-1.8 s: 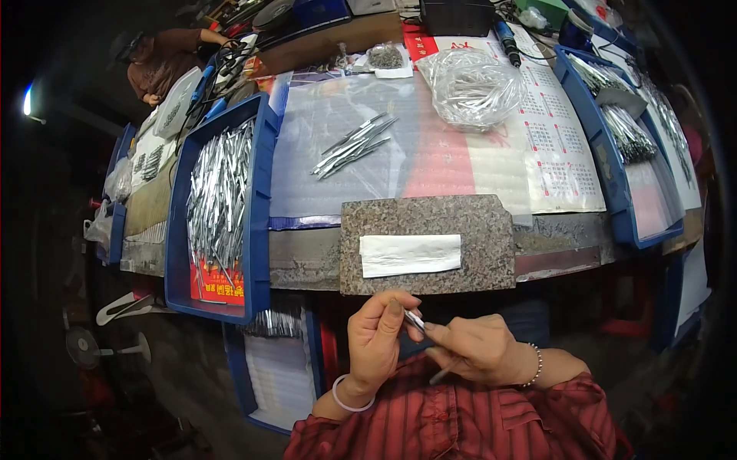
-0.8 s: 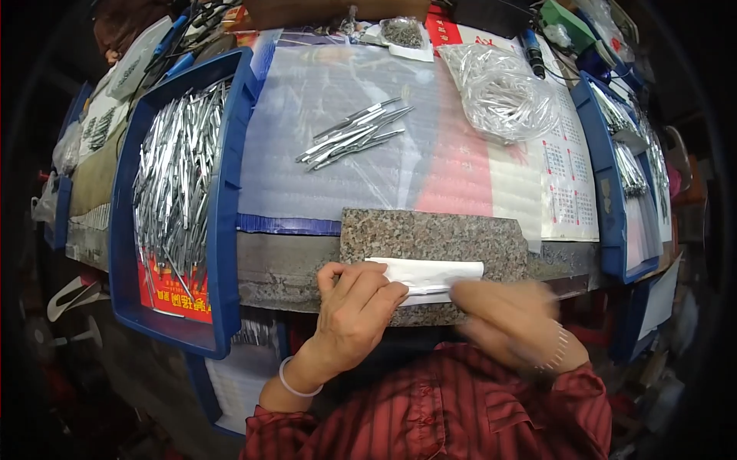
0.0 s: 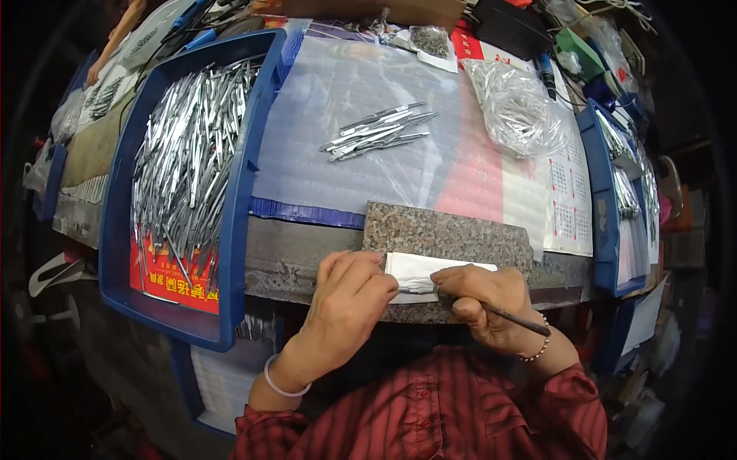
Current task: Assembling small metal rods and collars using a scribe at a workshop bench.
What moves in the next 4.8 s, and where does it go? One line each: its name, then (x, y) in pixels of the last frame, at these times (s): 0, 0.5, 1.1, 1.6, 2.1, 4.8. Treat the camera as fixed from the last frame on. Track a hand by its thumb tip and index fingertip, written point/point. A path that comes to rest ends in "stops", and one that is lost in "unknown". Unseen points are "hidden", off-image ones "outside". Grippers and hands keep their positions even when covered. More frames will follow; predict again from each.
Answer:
dark metal scribe: (491, 308) (530, 336) (518, 306) (520, 309) (509, 327) (464, 357)
slim silver metal rod: (412, 290) (410, 290) (424, 288) (443, 337) (429, 357) hidden
left hand: (391, 295)/(395, 286) (384, 299)/(390, 289) (384, 292)/(390, 287) (386, 353)/(392, 348) (394, 372)/(399, 361) (367, 370)/(375, 364)
right hand: (441, 309)/(449, 293) (458, 332)/(461, 302) (491, 299)/(479, 284) (489, 328)/(480, 305) (468, 344)/(462, 338) (447, 374)/(440, 361)

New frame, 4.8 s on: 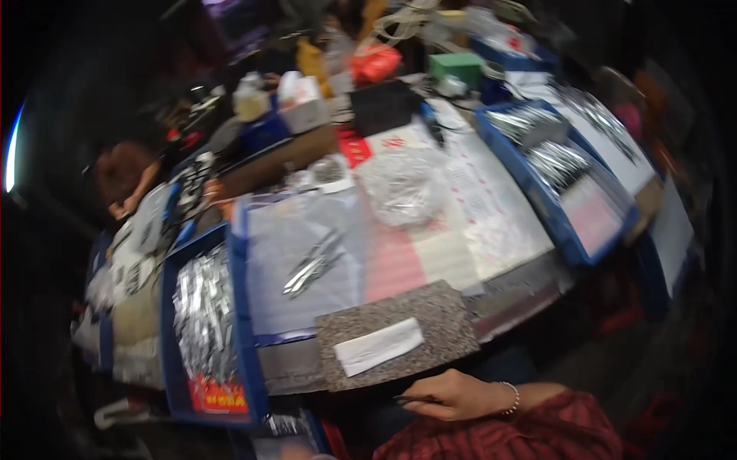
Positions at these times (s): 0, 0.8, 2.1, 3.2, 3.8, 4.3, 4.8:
dark metal scribe: (424, 399) (452, 396) (390, 189) (463, 352) (472, 404) (465, 428) (456, 428)
slim silver metal rod: hidden (292, 250) (381, 424) (442, 415) (426, 407) (412, 403) (403, 405)
silver metal collar sleeve: hidden hidden hidden (444, 370) (421, 399) (417, 405) (408, 406)
left hand: (294, 407)/(296, 403) (288, 264)/(283, 266) (369, 416)/(367, 401) (415, 392)/(429, 385) (400, 394)/(416, 385) (397, 398)/(411, 392) (392, 400)/(404, 396)
right hand: (410, 415)/(403, 407) (436, 407)/(429, 401) (401, 196)/(402, 193) (431, 384)/(420, 375) (446, 408)/(433, 400) (439, 414)/(424, 407) (436, 413)/(414, 406)

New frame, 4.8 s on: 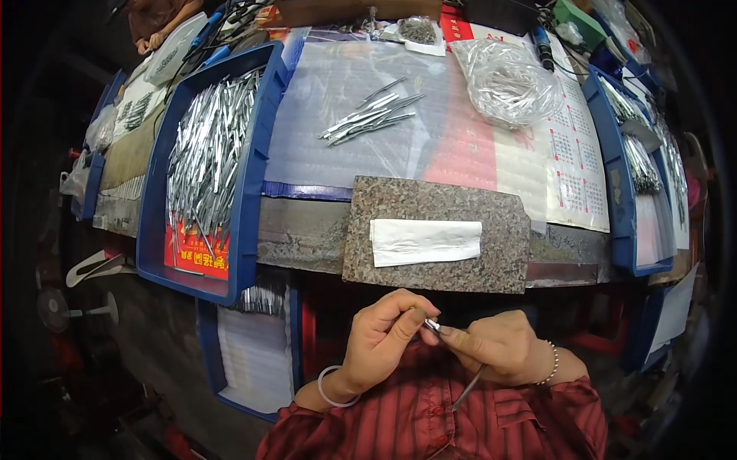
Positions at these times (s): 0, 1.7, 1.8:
dark metal scribe: (477, 376) (540, 303) (497, 281)
slim silver metal rod: (430, 325) (423, 258) (423, 257)
silver metal collar sleeve: (435, 328) (446, 252) (440, 253)
left hand: (422, 314)/(434, 313) (403, 270)/(408, 258) (402, 271)/(407, 259)
right hand: (457, 347)/(444, 331) (474, 287)/(487, 258) (465, 282)/(476, 257)

